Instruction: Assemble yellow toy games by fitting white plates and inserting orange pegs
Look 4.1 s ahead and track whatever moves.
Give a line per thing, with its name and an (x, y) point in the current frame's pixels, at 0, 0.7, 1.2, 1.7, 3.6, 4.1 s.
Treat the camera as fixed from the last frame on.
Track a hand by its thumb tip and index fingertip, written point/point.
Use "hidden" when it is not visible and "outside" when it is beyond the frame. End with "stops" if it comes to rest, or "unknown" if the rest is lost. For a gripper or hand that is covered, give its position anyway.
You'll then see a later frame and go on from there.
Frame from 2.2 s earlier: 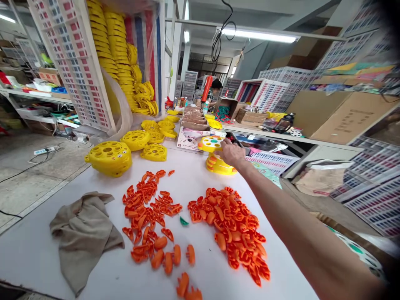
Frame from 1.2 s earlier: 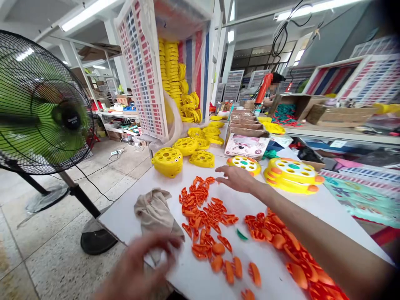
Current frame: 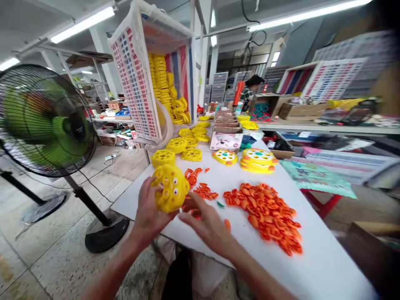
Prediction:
yellow duck toy shell with holes: (170, 187) outside outside (199, 298) hidden (198, 296)
small orange crest piece: (207, 170) (207, 170) (207, 170) (207, 170) (209, 174) (201, 245)
left hand: (175, 207)/(164, 190) (172, 275)/(185, 263) (181, 284)/(189, 275) (181, 273)/(192, 270) unknown
right hand: (182, 214)/(182, 199) outside/(206, 291) (242, 262)/(237, 248) (235, 252)/(231, 246) (206, 173)/(208, 171) (203, 244)/(200, 240)

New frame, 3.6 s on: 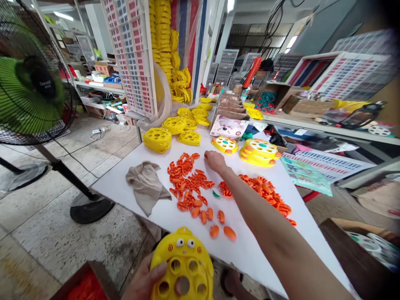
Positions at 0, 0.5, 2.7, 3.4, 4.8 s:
yellow duck toy shell with holes: hidden (186, 299) hidden outside (170, 271)
small orange crest piece: (206, 158) (195, 250) hidden (214, 285) (171, 225)
right hand: (203, 157)/(205, 155) (198, 244)/(195, 237) unknown

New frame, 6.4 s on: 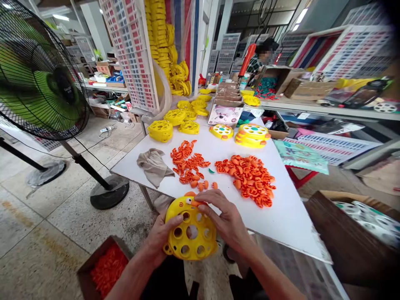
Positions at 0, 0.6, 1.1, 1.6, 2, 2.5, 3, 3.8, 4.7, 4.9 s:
yellow duck toy shell with holes: (191, 229) (195, 234) (195, 239) (191, 231) (190, 233) (182, 226) (180, 224) (182, 220) (184, 218) (180, 215)
small orange crest piece: (191, 194) (193, 197) (196, 201) (190, 196) (191, 199) (180, 196) (177, 195) (178, 191) (180, 189) (173, 186)
orange beak piece: (196, 203) (195, 208) (197, 213) (191, 206) (192, 209) (182, 204) (178, 202) (179, 199) (180, 196) (175, 193)
orange oval foot piece: (220, 196) (220, 196) (220, 196) (220, 196) (220, 196) (220, 196) (220, 196) (223, 195) (222, 211) (217, 216)
left hand: (185, 216)/(188, 211) (188, 221)/(190, 213) (189, 223)/(193, 216) (178, 209)/(187, 208) (174, 209)/(187, 212) (166, 205)/(180, 206) (164, 206)/(176, 205) (168, 205)/(176, 202) (166, 200)/(179, 200) (162, 202)/(172, 197)
right hand: (200, 205)/(194, 201) (198, 210)/(195, 202) (197, 215)/(194, 198) (211, 203)/(205, 200) (209, 210)/(203, 207) (211, 208)/(207, 205) (221, 219)/(217, 214) (222, 196)/(221, 193) (222, 217)/(219, 210) (218, 222)/(216, 216)

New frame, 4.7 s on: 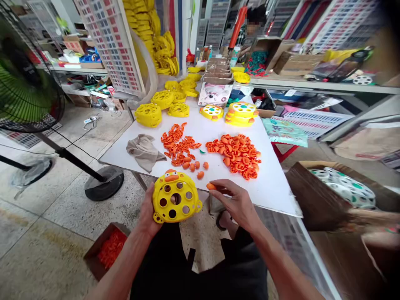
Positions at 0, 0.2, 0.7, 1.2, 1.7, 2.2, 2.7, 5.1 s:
yellow duck toy shell with holes: (176, 197) (172, 195) (174, 197) (176, 198) (177, 200) (181, 205) (187, 208) hidden
small orange crest piece: (170, 172) (163, 169) (159, 170) (159, 170) (161, 168) (153, 189) (161, 194) hidden
orange beak piece: (171, 178) (165, 176) (164, 180) (166, 182) (165, 181) (159, 204) (168, 208) hidden
orange oval foot piece: (211, 187) (207, 192) (205, 192) (207, 192) (214, 198) (213, 210) hidden hidden
left hand: (157, 183)/(171, 181) (153, 185)/(163, 180) (154, 194)/(159, 183) (156, 197)/(161, 184) (153, 194)/(167, 187) (160, 207)/(157, 188) (174, 212)/(168, 192) unknown
right hand: (211, 191)/(208, 186) (207, 196)/(205, 191) (207, 193)/(202, 191) (207, 193)/(204, 193) (211, 200)/(201, 190) (211, 212)/(203, 195) (218, 203)/(208, 195) (352, 183)/(359, 182)

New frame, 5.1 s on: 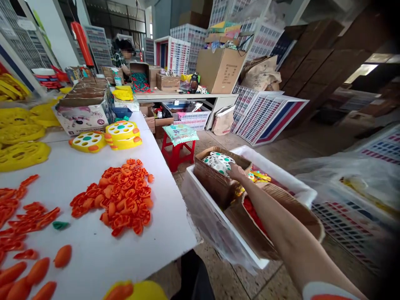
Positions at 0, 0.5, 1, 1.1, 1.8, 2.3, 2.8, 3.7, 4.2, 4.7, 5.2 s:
small orange crest piece: hidden hidden (101, 288) (91, 290) outside outside outside outside outside outside outside
white plate with holes and green center: hidden (231, 165) (209, 196) (200, 216) outside outside outside outside hidden hidden hidden
right hand: (224, 169)/(227, 165) (227, 162)/(229, 161) (232, 196)/(225, 193) (224, 223)/(216, 207) unknown

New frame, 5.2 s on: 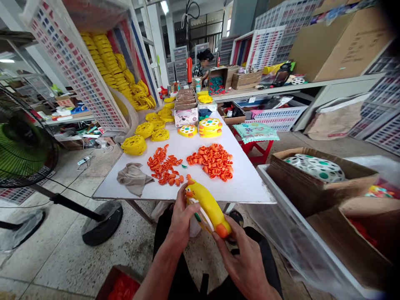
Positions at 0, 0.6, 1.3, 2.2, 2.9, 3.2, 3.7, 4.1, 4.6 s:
yellow duck toy shell with holes: (206, 208) (205, 211) (204, 218) (203, 219) (203, 205) (203, 204) (191, 201) (182, 220) (191, 230)
small orange crest piece: (189, 178) (189, 184) (188, 196) (191, 204) (197, 180) (199, 179) (200, 179) (203, 212) (213, 226)
orange beak piece: (189, 194) (188, 196) (190, 209) (198, 218) (200, 189) (201, 187) (200, 186) (197, 214) (208, 229)
orange oval foot piece: (221, 231) (223, 232) (231, 225) hidden (228, 215) (227, 215) (200, 225) (172, 246) (178, 253)
white plate with holes and green center: (199, 216) (198, 220) (205, 229) (205, 231) (205, 209) (205, 208) (192, 203) (180, 220) (190, 232)
left hand: (198, 203)/(189, 182) (200, 205)/(189, 185) (202, 211)/(190, 200) (203, 219)/(191, 210) (198, 220)/(190, 200) (200, 221)/(192, 198) (180, 206)/(177, 194) (169, 209)/(170, 200) (180, 216)/(181, 207)
right hand: (216, 235)/(219, 220) (218, 237)/(221, 220) (215, 216)/(216, 208) (205, 216)/(207, 206) (218, 210)/(216, 203) (217, 211)/(217, 204) (207, 219)/(205, 212) (220, 208)/(219, 205) (224, 182)/(223, 177)

